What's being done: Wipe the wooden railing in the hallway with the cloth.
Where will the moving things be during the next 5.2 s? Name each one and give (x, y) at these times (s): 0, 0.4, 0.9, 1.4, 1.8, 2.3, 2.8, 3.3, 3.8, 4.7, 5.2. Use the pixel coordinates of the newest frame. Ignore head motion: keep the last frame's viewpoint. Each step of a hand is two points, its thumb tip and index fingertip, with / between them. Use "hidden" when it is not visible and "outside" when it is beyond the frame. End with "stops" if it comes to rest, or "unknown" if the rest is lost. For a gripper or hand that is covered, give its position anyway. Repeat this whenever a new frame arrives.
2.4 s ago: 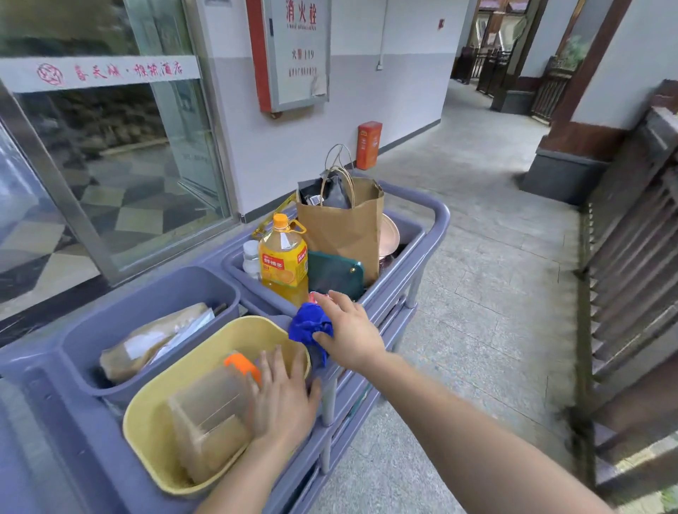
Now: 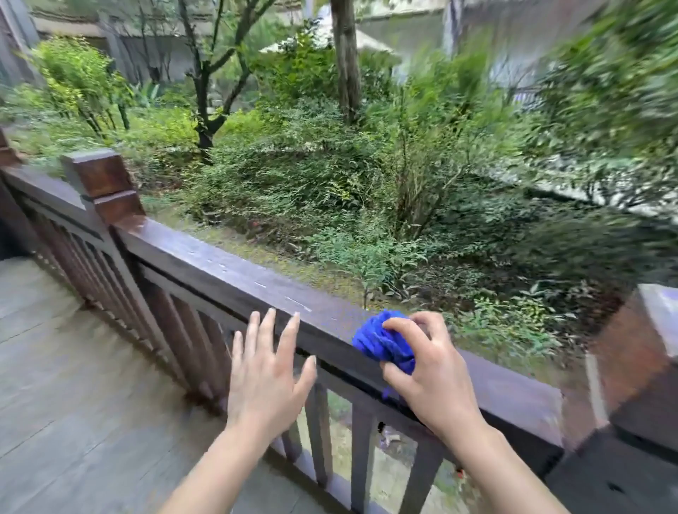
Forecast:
blue cloth: (382, 341) (424, 355) (381, 333) (336, 309) (307, 311) (299, 287) (276, 277) (228, 275) (228, 262) (206, 246) (190, 247)
left hand: (309, 358)/(294, 318) (362, 333)/(360, 304) (351, 338)/(358, 306) (286, 288)/(293, 281) (286, 288)/(293, 282) (283, 288)/(289, 286) (235, 269)/(240, 265) (210, 261)/(218, 255) (212, 264)/(221, 255) (178, 241)/(188, 238) (179, 242)/(188, 238)
right hand: (388, 368)/(387, 329) (409, 379)/(415, 347) (371, 353)/(370, 323) (324, 320)/(329, 301) (297, 326)/(300, 304) (289, 298)/(296, 280) (269, 286)/(274, 270) (222, 287)/(226, 271) (220, 270)/(228, 256) (195, 253)/(205, 242) (183, 253)/(192, 241)

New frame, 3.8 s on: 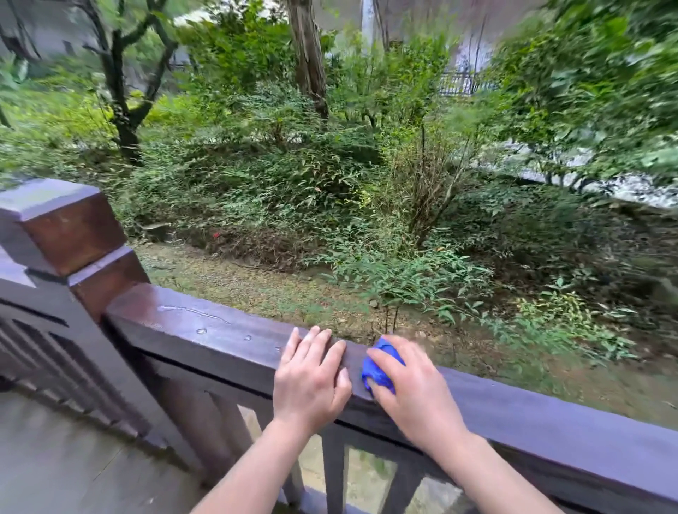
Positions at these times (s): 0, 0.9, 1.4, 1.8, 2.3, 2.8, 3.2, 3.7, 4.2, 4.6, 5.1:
blue cloth: (380, 368) (321, 341) (286, 344) (283, 331) (280, 327) (223, 334) (219, 314) (184, 317) (177, 297) (145, 302) (145, 295)
left hand: (340, 370)/(338, 347) (256, 334)/(261, 322) (256, 334)/(262, 322) (256, 336)/(263, 320) (256, 333)/(263, 321) (150, 297)/(163, 289) (150, 304)/(164, 297) (153, 304)/(166, 297) (61, 222)/(66, 201) (56, 213)/(65, 200) (59, 214)/(65, 201)
right hand: (372, 385)/(373, 355) (308, 358)/(313, 332) (282, 358)/(283, 330) (278, 344)/(282, 316) (278, 345)/(277, 318) (216, 355)/(219, 326) (208, 323)/(221, 299) (177, 333)/(183, 307) (166, 309)/(177, 290) (140, 315)/(145, 296) (142, 302)/(147, 281)

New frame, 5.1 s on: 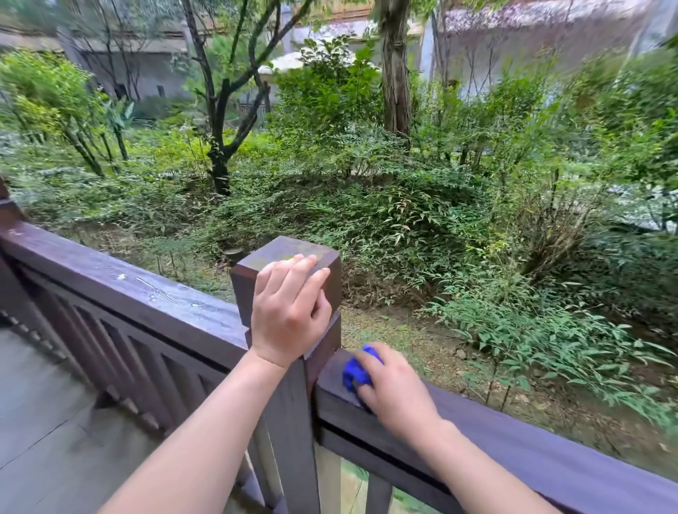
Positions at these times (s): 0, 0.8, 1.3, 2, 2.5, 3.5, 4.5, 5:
blue cloth: (360, 369) (366, 420) (315, 422) (142, 356) (194, 313) (195, 291) (154, 291) (152, 279)
left hand: (314, 281)/(322, 267) (311, 290)/(317, 272) (208, 379)/(208, 337) (32, 370)/(46, 337) (111, 313)/(120, 300) (154, 288)/(164, 284) (144, 284)/(159, 280) (100, 265)/(113, 261)
right hand: (360, 378)/(358, 351) (362, 440)/(355, 414) (307, 437)/(301, 407) (131, 362)/(133, 342) (185, 326)/(193, 308) (187, 294)/(198, 284) (142, 300)/(150, 287) (143, 283)/(154, 273)

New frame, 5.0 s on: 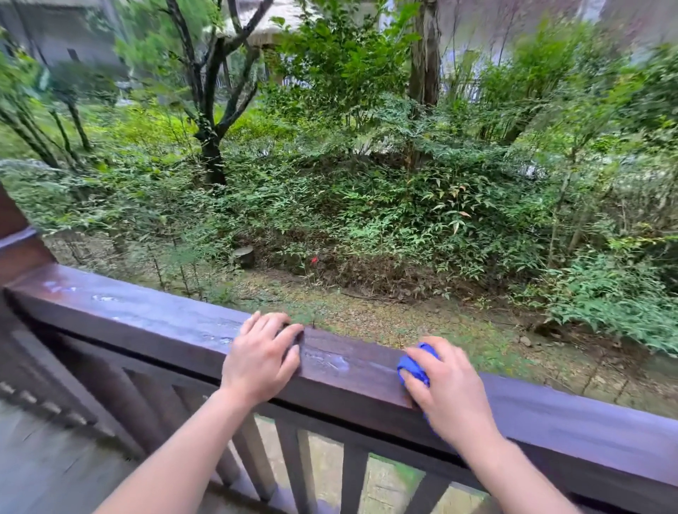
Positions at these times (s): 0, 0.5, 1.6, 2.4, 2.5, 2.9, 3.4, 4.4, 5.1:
blue cloth: (416, 366) (374, 367) (337, 336) (275, 346) (285, 334) (256, 322) (261, 291) (201, 302) (141, 311)
left hand: (291, 345)/(292, 331) (290, 347)/(291, 334) (291, 347)/(294, 334) (213, 328)/(216, 315) (212, 330)/(215, 317) (212, 327)/(215, 316) (208, 323)/(214, 315) (152, 310)/(162, 301) (23, 249)/(28, 233)
right hand: (404, 375)/(407, 352) (369, 378)/(369, 352) (332, 345)/(334, 325) (266, 366)/(268, 339) (276, 347)/(284, 324) (243, 330)/(253, 312) (247, 296)/(257, 270) (188, 310)/(198, 298) (127, 320)/(139, 313)

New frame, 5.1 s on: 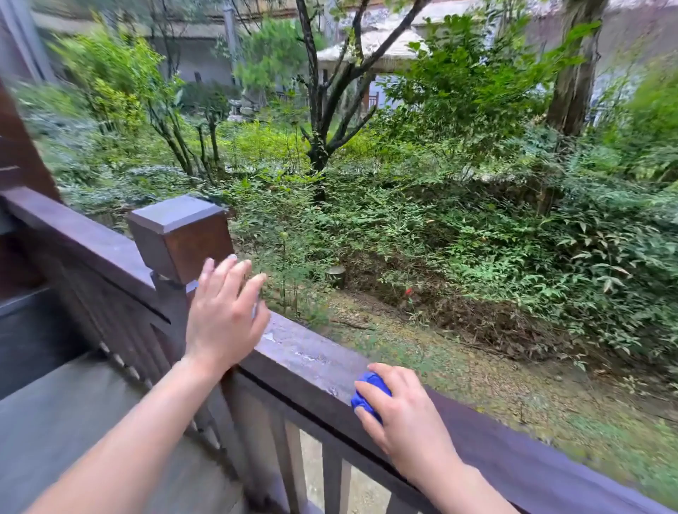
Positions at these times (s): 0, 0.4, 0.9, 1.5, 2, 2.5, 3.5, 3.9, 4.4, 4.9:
blue cloth: (370, 394) (338, 387) (340, 353) (322, 341) (280, 351) (288, 321) (261, 309) (250, 300) (232, 305) (229, 321)
left hand: (256, 298)/(257, 278) (215, 234)/(203, 218) (202, 219)/(202, 208) (199, 219)/(200, 207) (199, 218)/(200, 208) (199, 219)/(200, 209) (198, 219)/(201, 209) (198, 218)/(202, 209) (197, 219)/(201, 210) (187, 256)/(186, 232)
right hand: (359, 406)/(363, 394) (327, 403)/(329, 386) (329, 365)/(334, 350) (310, 347)/(317, 334) (271, 369)/(274, 353) (278, 325)/(286, 312) (254, 311)/(263, 300) (243, 303)/(254, 292) (230, 316)/(233, 305) (226, 323)/(229, 310)

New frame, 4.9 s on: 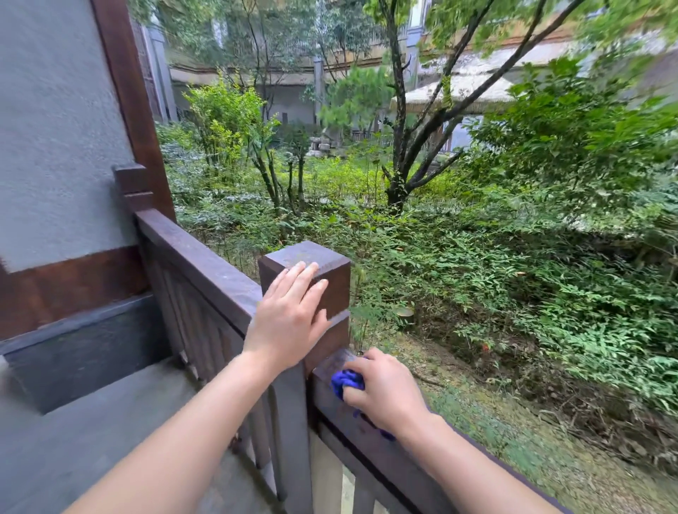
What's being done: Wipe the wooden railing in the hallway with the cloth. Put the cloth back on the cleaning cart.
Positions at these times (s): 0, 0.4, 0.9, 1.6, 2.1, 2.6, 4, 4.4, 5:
blue cloth: (349, 386) (372, 369) (423, 394) (579, 502) outside hidden hidden hidden hidden
left hand: (317, 309)/(318, 283) (310, 328)/(303, 294) (371, 363)/(369, 320) (495, 417)/(497, 363) outside unknown
right hand: (347, 389)/(347, 372) (370, 370)/(363, 352) (419, 390)/(416, 367) (573, 492)/(568, 455) outside unknown

